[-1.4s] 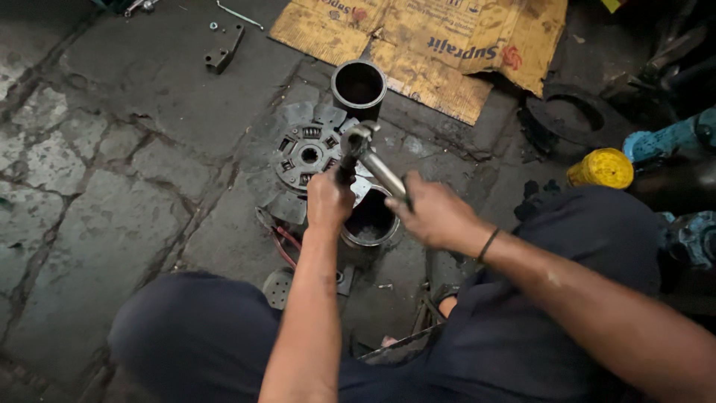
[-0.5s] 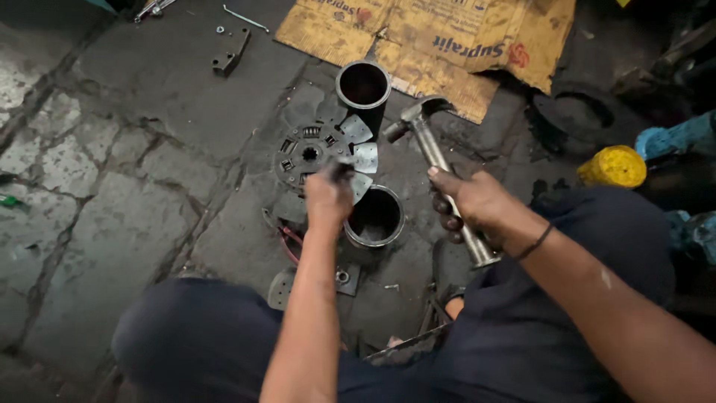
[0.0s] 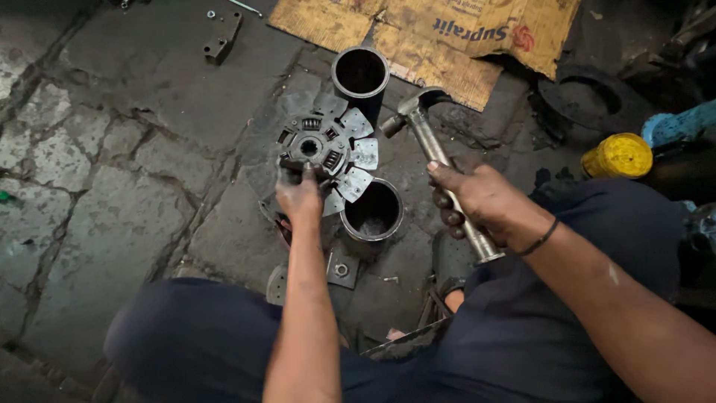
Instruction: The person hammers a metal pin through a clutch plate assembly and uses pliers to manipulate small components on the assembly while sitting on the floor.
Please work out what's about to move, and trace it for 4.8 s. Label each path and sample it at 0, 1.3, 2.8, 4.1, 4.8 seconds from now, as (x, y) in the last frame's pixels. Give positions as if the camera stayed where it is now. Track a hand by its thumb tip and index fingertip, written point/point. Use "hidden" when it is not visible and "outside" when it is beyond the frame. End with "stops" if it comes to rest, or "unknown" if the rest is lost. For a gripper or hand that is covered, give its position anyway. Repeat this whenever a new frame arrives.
steel claw hammer: (439, 162) (415, 160) (419, 151) (428, 156) (420, 160)
dark metal pin punch: (304, 167) (353, 142) (354, 145) (367, 152) (365, 162)
left hand: (308, 165)/(304, 163) (367, 139)/(361, 144) (352, 116)/(350, 135) (358, 140)/(354, 141) (358, 152)/(354, 150)
right hand: (430, 167)/(437, 184) (390, 187)/(403, 194) (402, 159)/(404, 165) (413, 163)/(413, 170) (412, 169)/(410, 177)

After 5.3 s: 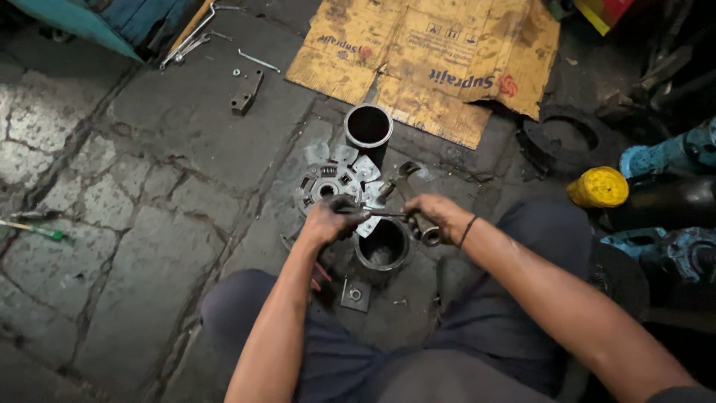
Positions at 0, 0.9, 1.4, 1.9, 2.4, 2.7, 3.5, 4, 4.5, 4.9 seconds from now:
steel claw hammer: (412, 201) (406, 200) (417, 221) (410, 224) (391, 197) (396, 192) (397, 200) (396, 212) (439, 183) (404, 188)
dark metal pin punch: (367, 212) (337, 193) (330, 206) (335, 215) (304, 207) hidden hidden hidden (318, 188) (334, 195)
left hand: (367, 215)/(357, 216) (326, 196)/(329, 205) (334, 200)/(330, 207) (325, 195)/(327, 200) (308, 205)/(306, 214) (305, 221)/(302, 235) (300, 228)/(293, 239) (291, 227)/(284, 235) (327, 189)/(329, 187) (345, 192)/(342, 187)
right hand: (405, 206)/(406, 214) (397, 202)/(398, 206) (408, 225)/(412, 228) (402, 215)/(398, 218) (383, 199)/(384, 201) (380, 188)/(381, 194) (384, 201)/(386, 209) (380, 213)/(389, 215) (430, 172)/(436, 170) (401, 222)/(413, 223)

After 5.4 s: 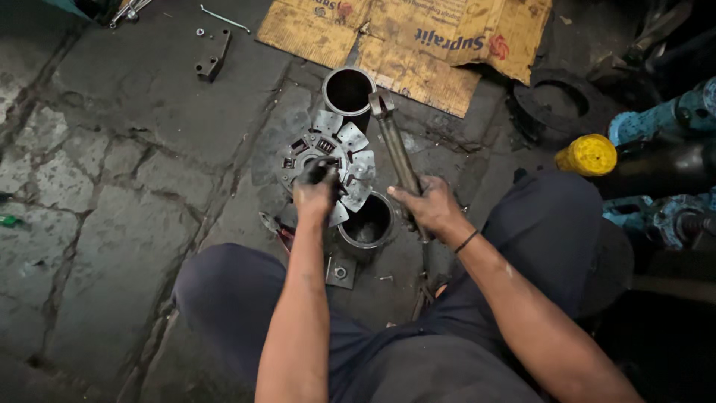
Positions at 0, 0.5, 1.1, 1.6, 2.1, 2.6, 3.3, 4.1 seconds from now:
steel claw hammer: (398, 154) (378, 180) (398, 142) (412, 239) (422, 198) (401, 189) (490, 122) (419, 200)
dark metal pin punch: (320, 172) (344, 184) (344, 187) (355, 197) (322, 185) (338, 182) (344, 182) (325, 183)
left hand: (331, 169)/(328, 162) (343, 193)/(351, 180) (341, 193)/(348, 183) (349, 196)/(352, 189) (335, 184)/(329, 182) (345, 185)/(343, 180) (345, 190)/(349, 184) (334, 184)/(324, 186)
right hand: (391, 194)/(398, 195) (386, 195)/(398, 189) (403, 169)/(410, 152) (407, 234)/(416, 228) (417, 191)/(420, 216) (402, 200)/(409, 198) (395, 164)/(404, 149) (413, 197)/(421, 221)

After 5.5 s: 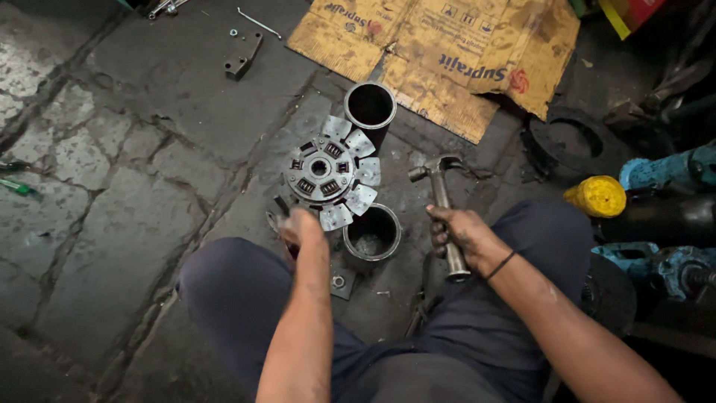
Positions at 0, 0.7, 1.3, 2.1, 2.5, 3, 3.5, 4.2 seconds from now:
steel claw hammer: (444, 207) (429, 209) (420, 208) (417, 208) (393, 190) (524, 93) (411, 206) (432, 197)
dark metal pin punch: (283, 208) (268, 205) (268, 197) (326, 187) (351, 190) (349, 193) (344, 198) (286, 233)
left hand: (308, 201)/(307, 210) (268, 195)/(281, 213) (281, 183)/(266, 191) (339, 188)/(319, 177) (357, 197)/(354, 188) (352, 202)/(352, 193) (352, 202)/(346, 193) (301, 223)/(299, 229)
right hand: (428, 208)/(437, 219) (413, 212)/(425, 224) (404, 213)/(415, 225) (401, 213)/(412, 225) (392, 213)/(405, 201) (417, 176)/(427, 158) (412, 229)/(424, 232) (417, 194)/(425, 208)

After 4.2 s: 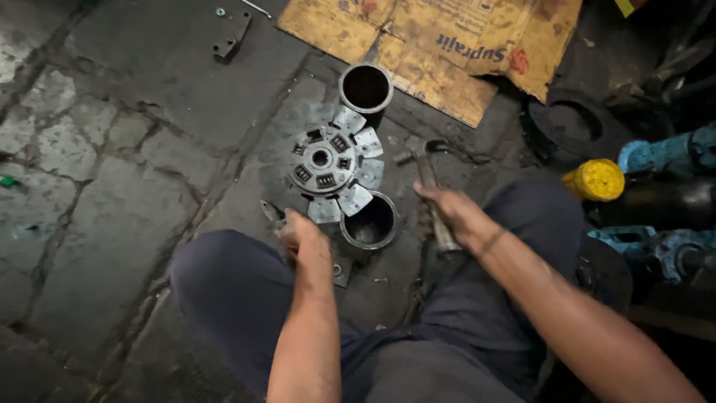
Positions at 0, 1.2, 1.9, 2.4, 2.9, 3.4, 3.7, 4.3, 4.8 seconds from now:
steel claw hammer: (431, 190) (398, 159) (410, 164) (396, 167) (396, 165) (404, 167) (397, 165) stops
left hand: (295, 216)/(294, 221) (312, 214)/(304, 230) (288, 204)/(265, 218) (294, 204)/(267, 206) (306, 216)/(275, 223) (297, 201)/(271, 214) (301, 205)/(270, 213) (298, 211)/(271, 216) (303, 218)/(282, 224)
right hand: (416, 188)/(424, 202) (386, 163)/(383, 168) (401, 164)/(395, 166) (384, 175)/(384, 179) (381, 172)/(385, 179) (389, 168)/(387, 173) (384, 176)/(387, 181) (382, 182)/(384, 186) (380, 169)/(381, 173)

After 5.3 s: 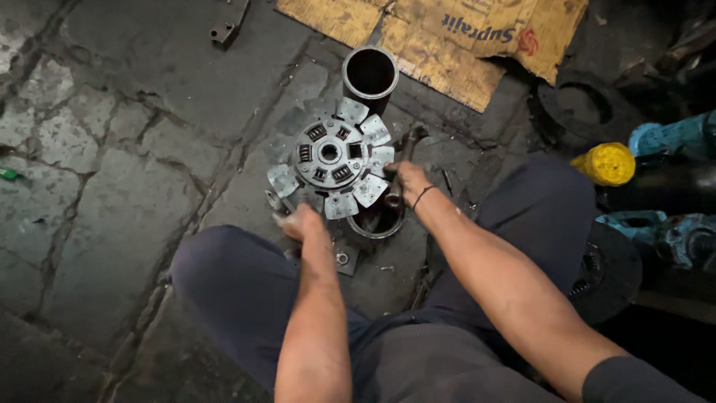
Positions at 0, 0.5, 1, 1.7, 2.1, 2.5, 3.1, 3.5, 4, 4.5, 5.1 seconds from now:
steel claw hammer: (404, 160) (405, 163) (406, 163) (410, 163) (402, 161) (404, 160) (395, 160) (393, 160) (421, 165) (419, 161) (414, 161)
left hand: (302, 204)/(284, 207) (303, 204)/(286, 202) (308, 202)/(281, 206) (307, 203)/(286, 209) (297, 199)/(279, 206) (293, 197)/(276, 204) (293, 200)/(281, 207) (289, 199)/(276, 209) (322, 171)/(307, 164) (342, 165)/(332, 158) (341, 163)/(328, 152)
right hand: (388, 165)/(389, 169) (386, 169)/(389, 171) (389, 169)/(391, 172) (390, 165)/(389, 169) (385, 169)/(387, 174) (384, 169)/(387, 174) (378, 175)/(384, 180) (377, 178)/(385, 183) (400, 162)/(402, 170) stops

